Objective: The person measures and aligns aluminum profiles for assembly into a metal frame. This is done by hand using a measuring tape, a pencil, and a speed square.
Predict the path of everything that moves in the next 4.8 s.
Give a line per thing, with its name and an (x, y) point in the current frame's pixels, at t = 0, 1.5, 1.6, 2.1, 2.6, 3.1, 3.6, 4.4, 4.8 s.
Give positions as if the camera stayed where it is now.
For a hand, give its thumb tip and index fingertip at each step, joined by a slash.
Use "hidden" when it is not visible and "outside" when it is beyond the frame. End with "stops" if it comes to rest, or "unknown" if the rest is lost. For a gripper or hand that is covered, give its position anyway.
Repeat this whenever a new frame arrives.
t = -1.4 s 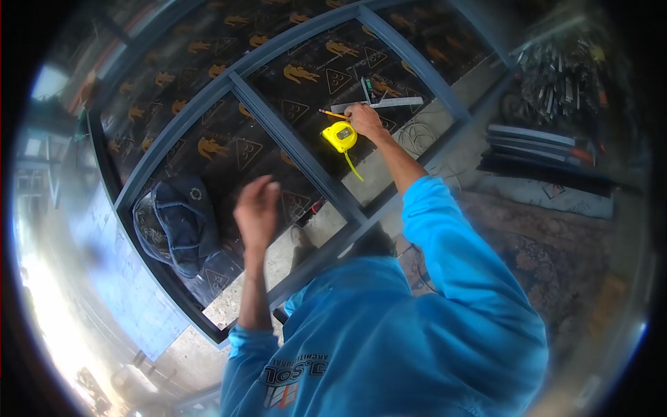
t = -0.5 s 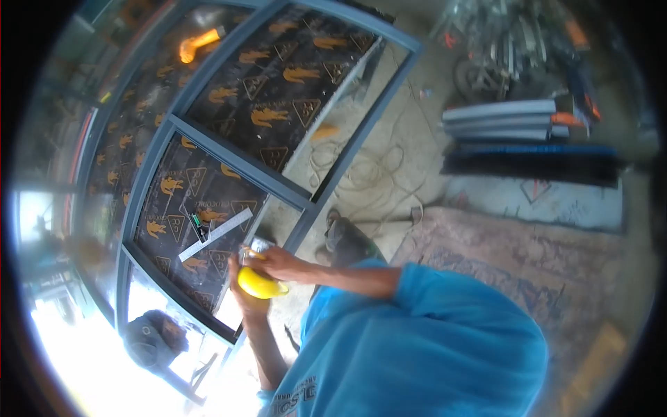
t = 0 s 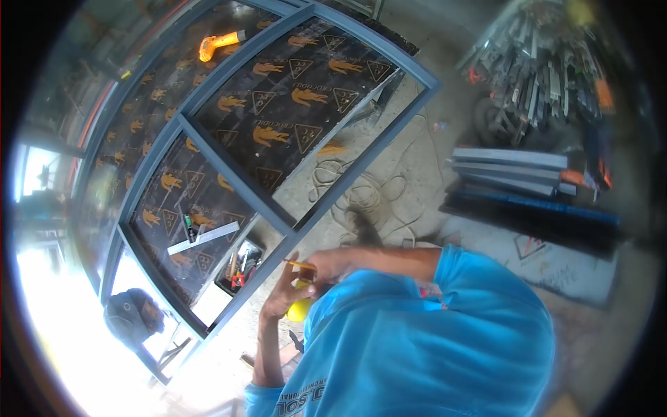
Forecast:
yellow tape measure: (300, 305) (302, 260) (305, 259) (281, 294) stops
yellow pencil: (300, 265) (432, 69) (432, 70) (440, 70) (440, 68) (362, 170) (337, 196) (334, 203) (334, 203)
left hand: (315, 290)/(295, 256) (287, 247)/(285, 240) (288, 241)/(287, 238) (275, 259)/(275, 254) (275, 253)/(275, 242) stops
right hand: (313, 297)/(303, 288) (429, 77)/(430, 80) (430, 77)/(430, 80) (433, 76)/(433, 76) (434, 76)/(432, 75) (354, 175)/(349, 175) (322, 206)/(319, 209) (318, 208)/(318, 210) (318, 209)/(317, 210)

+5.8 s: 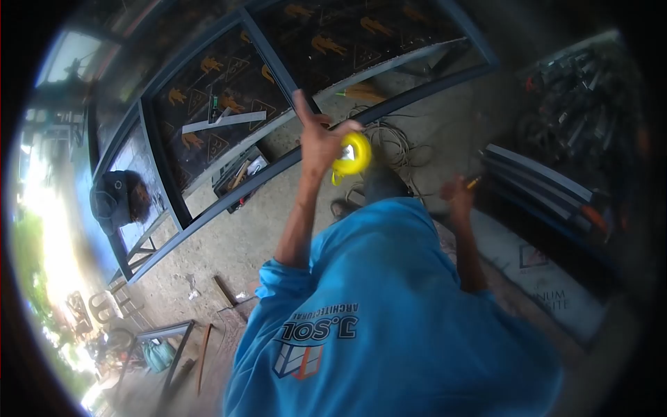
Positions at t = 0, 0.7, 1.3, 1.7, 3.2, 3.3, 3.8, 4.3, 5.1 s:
yellow tape measure: (351, 153) (228, 78) stops
yellow pencil: (472, 183) (299, 62) (278, 33) hidden (340, 93) (338, 96) (342, 96) stops
gray aluminum crossbar: (277, 71) (277, 71) (281, 53) (323, 73) (315, 87) stops
left hand: (359, 125)/(295, 97) (246, 59)/(239, 55) (234, 27)/(233, 16) (280, 72)/(277, 72) (326, 113)/(328, 118) (325, 114)/(327, 118) (331, 117)/(328, 118) (332, 120)/(329, 120) (333, 126)/(332, 122)
right hand: (462, 177)/(453, 177) (288, 67)/(300, 58) (272, 43)/(279, 27) (287, 30)/(295, 26) (347, 108)/(348, 110) (348, 109)/(346, 111) (355, 104)/(352, 108) (356, 107)/(360, 110) (356, 111)/(359, 111)

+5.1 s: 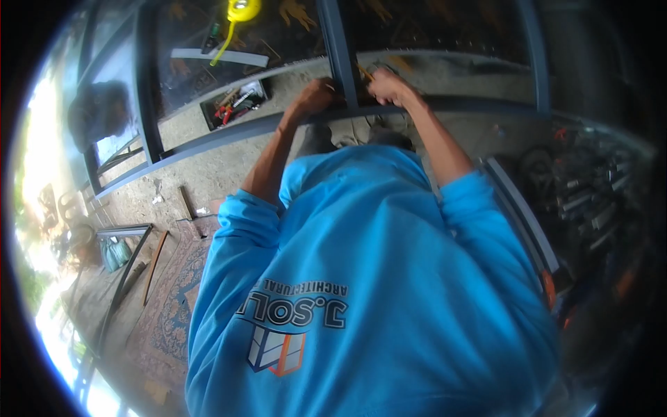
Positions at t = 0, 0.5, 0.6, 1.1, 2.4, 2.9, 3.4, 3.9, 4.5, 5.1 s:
yellow pencil: (366, 74) (438, 65) (420, 77) (328, 96) (366, 205) (380, 178) (368, 152) (426, 154) (381, 138) (385, 155)
combination square with steel ruler: (217, 55) (217, 55) (216, 56) (196, 71) (314, 175) (355, 136) (351, 117) (352, 127) (354, 127) (352, 134)
gray aluminum crossbar: (339, 47) outside stops
left hand: (340, 99)/(341, 93) (203, 44)/(186, 35) (213, 35)/(200, 25) (179, 52)/(172, 50) (326, 201)/(331, 189) (341, 170)/(340, 133) (333, 141)/(358, 115) stops
right hand: (373, 92)/(376, 94) (419, 68)/(417, 68) (404, 76)/(403, 77) (321, 102)/(321, 103) (353, 225)/(344, 195) (365, 175)/(366, 180) (357, 148)/(352, 151) (402, 138)/(402, 139) (366, 126)/(370, 118) (376, 154)/(369, 162)

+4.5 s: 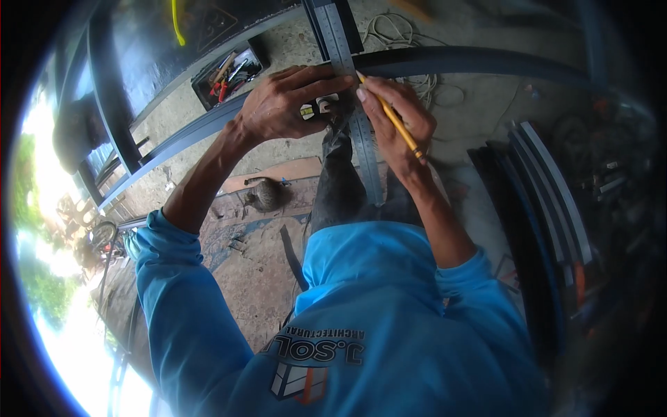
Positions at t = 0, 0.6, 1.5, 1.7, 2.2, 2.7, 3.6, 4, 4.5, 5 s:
yellow tape measure: outside outside outside outside (116, 48) (101, 163) (103, 226) (102, 215) (109, 213) (111, 198)
yellow pencil: (392, 117) (401, 139) (259, 41) outside (107, 31) (82, 138) (94, 206) (94, 196) hidden hidden
combination square with steel ruler: (351, 99) (348, 108) (155, 92) (140, 59) (131, 55) stops
dark blue cap: (78, 130) (78, 130) (78, 130) (78, 130) (78, 130) (78, 130) (64, 135) (61, 151) stops
left hand: (319, 116)/(348, 80) (319, 119)/(348, 81) (147, 117)/(127, 98) (134, 81)/(123, 59) (99, 82)/(115, 65) (89, 157)/(90, 144) (54, 148)/(54, 150) (77, 186)/(80, 178) (95, 204)/(96, 199) (98, 201)/(100, 198)
right hand: (366, 98)/(371, 85) (387, 139)/(378, 148) (240, 58)/(254, 57) outside (109, 64)/(118, 30) (85, 131)/(88, 153) (92, 203)/(101, 212) (88, 207)/(99, 188) (120, 192)/(131, 187) (149, 160)/(159, 154)

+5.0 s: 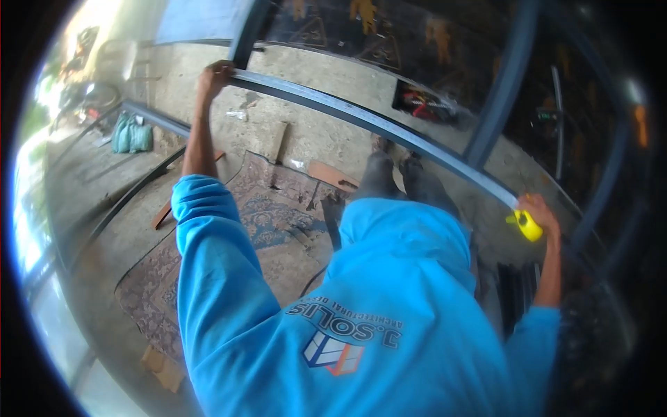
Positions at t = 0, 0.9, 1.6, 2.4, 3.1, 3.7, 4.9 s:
yellow tape measure: (528, 224) (525, 225) (520, 225) (521, 227) (523, 242) (524, 239) (536, 229)
yellow pencil: hidden (522, 195) (520, 196) (519, 199) (517, 212) (519, 211) hidden
gray aluminum crossbar: (507, 83) (507, 83) (510, 72) (490, 65) (490, 66) (484, 68) (504, 65)
left hand: (229, 67)/(233, 66) (230, 53)/(234, 45) (542, 83)/(513, 48) (510, 62)/(502, 32) (546, 13)/outside (535, 18)/outside (389, 113)/(378, 106)
right hand: (518, 205)/(520, 207) (515, 200)/(516, 200) (516, 203)/(515, 196) (517, 205)/(515, 196) (513, 223)/(507, 221) (515, 219)/(508, 223) (523, 206)/(521, 212)

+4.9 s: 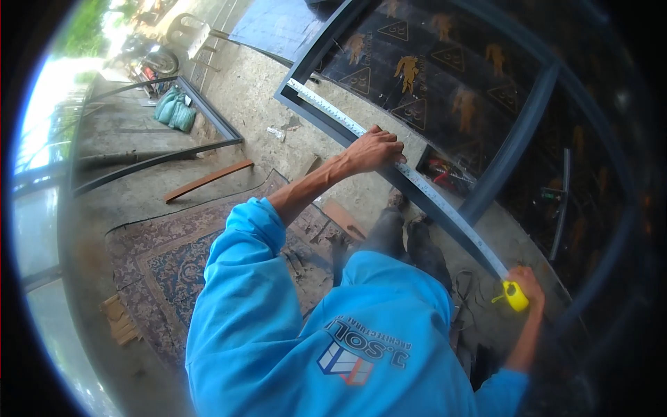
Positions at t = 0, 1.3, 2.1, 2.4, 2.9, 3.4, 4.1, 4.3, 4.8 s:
yellow tape measure: (515, 296) (509, 292) (507, 283) (509, 292) (506, 299) (512, 296) stops
gray aluminum crossbar: (513, 146) (513, 146) (513, 146) (513, 146) (513, 146) (513, 146) (484, 185) stops
left hand: (403, 164)/(396, 156) (324, 14)/(322, 16) (370, 148)/(367, 145) (376, 140)/(370, 139) (365, 143)/(361, 144) (375, 143)/(363, 141) (479, 215)/(465, 204) (480, 223)/(471, 211) (479, 222)/(468, 215)

